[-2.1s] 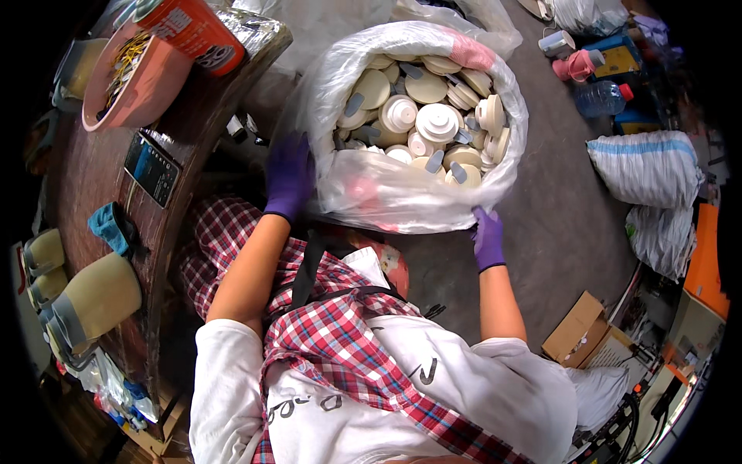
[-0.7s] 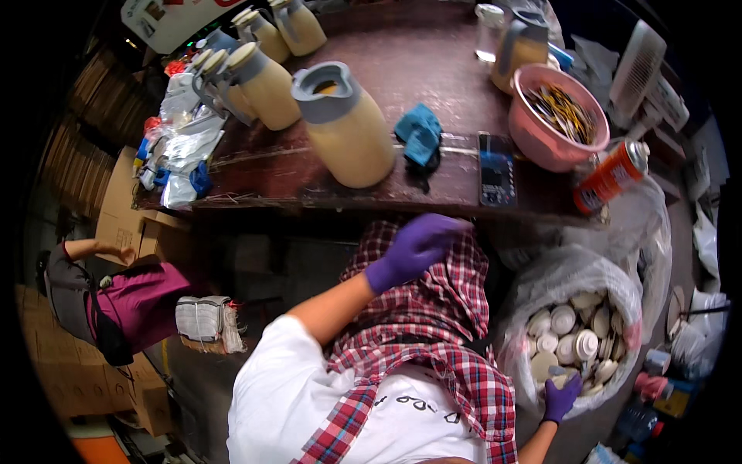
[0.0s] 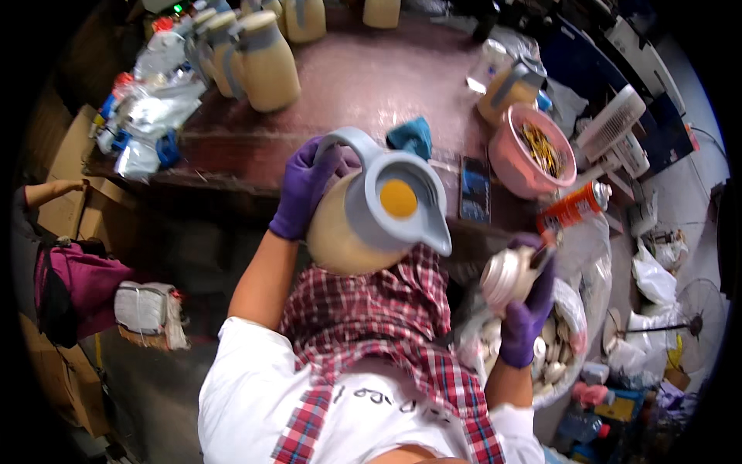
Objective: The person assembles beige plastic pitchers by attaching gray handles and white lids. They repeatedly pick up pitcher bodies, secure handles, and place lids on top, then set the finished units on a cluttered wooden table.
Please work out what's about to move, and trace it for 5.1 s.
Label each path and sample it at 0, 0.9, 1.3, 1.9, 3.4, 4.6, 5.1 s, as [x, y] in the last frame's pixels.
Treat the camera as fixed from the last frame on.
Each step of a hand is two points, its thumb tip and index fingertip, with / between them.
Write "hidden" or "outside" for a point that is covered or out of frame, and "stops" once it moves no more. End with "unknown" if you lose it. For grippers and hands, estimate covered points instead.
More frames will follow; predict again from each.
beige pitcher with gray handle: [369, 211] [399, 282] [338, 272] [322, 268] [338, 277] [346, 276] [351, 277]
beige and white pitcher lid: [510, 278] [478, 211] [423, 145] hidden [435, 159] stops
blue and black cloth: [410, 138] [410, 138] [404, 142] [416, 135] [375, 255] [393, 249] [396, 240]
left hand: [340, 147]/[349, 146] [358, 214]/[374, 212] [279, 238]/[286, 233] [270, 232]/[282, 232] [313, 251]/[305, 247] [325, 248]/[316, 242] [327, 246]/[321, 238]
right hand: [510, 304]/[543, 236] [501, 195]/[490, 158] [418, 146]/[428, 120] [426, 140]/[426, 132] [385, 282]/[372, 250] [400, 286]/[390, 252] [405, 279]/[398, 240]

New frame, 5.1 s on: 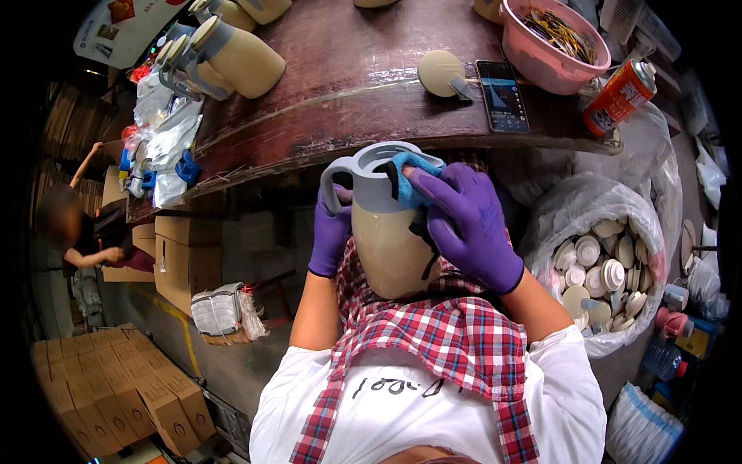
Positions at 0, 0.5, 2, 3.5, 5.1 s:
beige pitcher with gray handle: [392, 227] [386, 226] [376, 225] [383, 247] [382, 180]
beige and white pitcher lid: [442, 73] [442, 73] [442, 73] [469, 214] [501, 173]
blue and black cloth: [414, 177] [484, 241] [435, 168] [422, 49] [422, 49]
left hand: [360, 201]/[351, 195] [343, 201]/[334, 196] [329, 218]/[327, 215] [341, 188]/[369, 184] [420, 227]/[409, 203]
right hand: [439, 220]/[413, 177] [520, 233]/[476, 189] [454, 187]/[439, 149] [458, 261]/[417, 183] [495, 134]/[468, 151]

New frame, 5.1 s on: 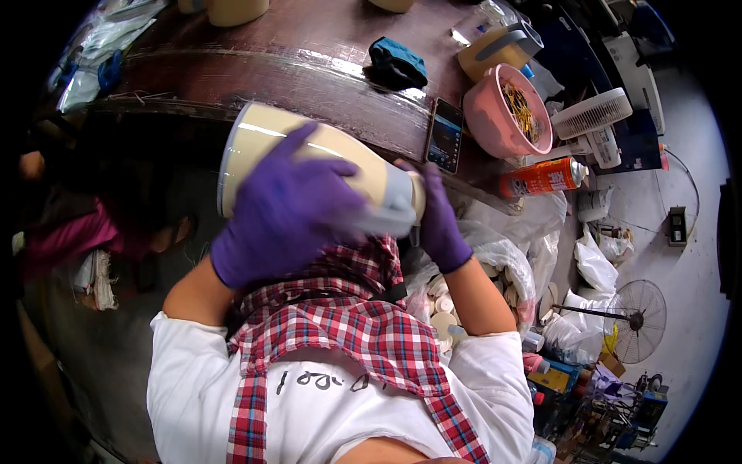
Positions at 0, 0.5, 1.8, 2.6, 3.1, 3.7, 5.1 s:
beige pitcher with gray handle: [315, 166] [340, 245] [402, 179] [442, 171] [459, 95] [333, 24] [329, 43]
beige and white pitcher lid: [416, 197] [429, 239] [486, 199] [533, 179] [509, 98] outside outside
round tag with gold string: hidden hidden hidden hidden hidden [503, 98] [356, 109]
left hand: [355, 226]/[361, 200] [317, 200]/[314, 175] [372, 136]/[363, 118] [375, 111]/[376, 112] [372, 116]/[366, 71] [311, 99]/[306, 77] [317, 116]/[347, 118]
right hand: [432, 163]/[394, 167] [435, 244]/[431, 178] [474, 188]/[475, 118] [535, 220]/[492, 171] [509, 96]/[498, 80] [513, 105]/[506, 94] [370, 106]/[362, 101]

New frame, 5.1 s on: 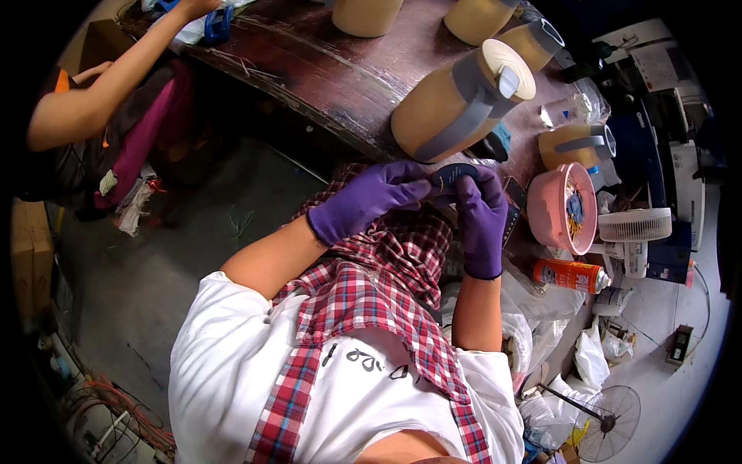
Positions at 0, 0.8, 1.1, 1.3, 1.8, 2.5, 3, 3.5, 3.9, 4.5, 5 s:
beige pitcher with gray handle: [450, 108] [450, 108] [450, 108] [450, 108] [445, 114] [450, 100] [434, 81] outside outside stops
beige and white pitcher lid: [509, 71] [509, 71] [509, 71] [509, 71] [492, 53] [498, 62] [478, 43] outside outside stops
round tag with gold string: [452, 177] [476, 106] [475, 105] [470, 104] [427, 25] hidden hidden hidden hidden hidden hidden
beige pitcher with gray handle: [478, 17] [478, 17] [478, 17] [478, 17] [478, 17] [478, 17] [478, 17] [478, 17] [484, 10] [418, 44] [432, 89]
left hand: [423, 176]/[441, 179] [424, 80]/[457, 82] [435, 114]/[465, 101] [436, 105]/[470, 102] [416, 24]/[437, 16] [419, 98]/[421, 62] [438, 165]/[457, 136] [388, 44]/[393, 22] outside [446, 15]/outside [391, 33]/[382, 7]
right hand: [464, 180]/[458, 170] [481, 124]/[498, 110] [479, 122]/[490, 105] [479, 125]/[482, 102] [477, 94]/[479, 55] [454, 167]/[476, 136] [424, 155]/[445, 128] [444, 186]/[447, 164] [438, 197]/[444, 175] [461, 327]/[471, 321] [450, 337]/[466, 347]

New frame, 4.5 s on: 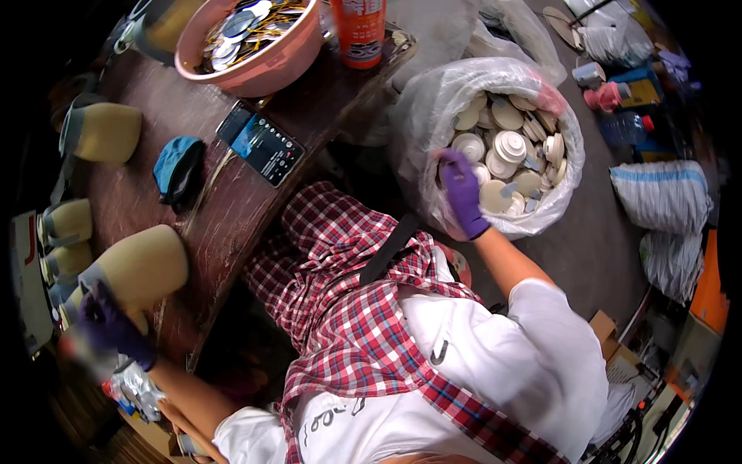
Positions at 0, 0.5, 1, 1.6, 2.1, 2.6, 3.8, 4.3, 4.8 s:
beige pitcher with gray handle: [130, 274] [154, 271] [203, 281] [268, 327] [246, 314] [274, 312] [135, 285] [145, 312] [145, 312]
beige and white pitcher lid: hidden [477, 151] [248, 231] [206, 390] [243, 306] [289, 280] [83, 287] [98, 319] [98, 319]
round tag with gold string: hidden hidden hidden hidden hidden hidden [258, 19] [184, 58] [208, 267]
left hand: [99, 285]/[88, 294] [131, 328]/[119, 324] [178, 325]/[168, 325] [215, 321]/[216, 309] [256, 342]/[218, 339] [266, 322]/[239, 318] [178, 321]/[164, 314] [240, 295]/[228, 288] [222, 303]/[227, 293]
right hand: [440, 171]/[436, 157] [470, 152]/[489, 133] [310, 232]/[317, 87] [287, 354]/[178, 297] [240, 259]/[196, 210] [261, 212]/[230, 200] [253, 21]/[253, 4] [184, 44]/[190, 44] [202, 254]/[192, 244]

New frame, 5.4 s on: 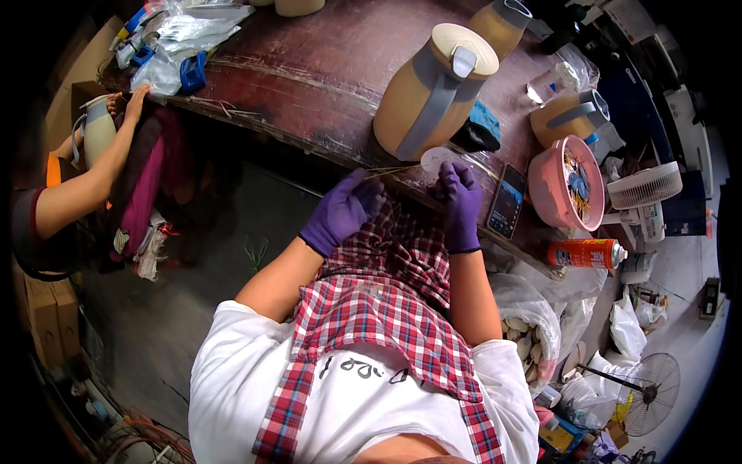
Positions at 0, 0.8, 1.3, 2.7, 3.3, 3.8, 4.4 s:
round tag with gold string: [438, 164] [419, 98] [416, 114] hidden hidden hidden hidden
beige pitcher with gray handle: hidden outside outside outside [466, 68] [465, 87] [437, 261]
beige and white pitcher lid: hidden hidden hidden hidden hidden [516, 340] [532, 272]
left hand: [352, 173]/[366, 169] [379, 98]/[399, 79] [395, 100]/[435, 79] [368, 2]/outside [397, 36]/[394, 26] [435, 84]/[433, 66] [426, 217]/[426, 199]
right hand: [448, 166]/[444, 165] [431, 100]/[446, 92] [426, 104]/[443, 92] [463, 319]/[465, 306] [465, 323]/[477, 322] [514, 331]/[522, 330] [557, 271]/[555, 247]

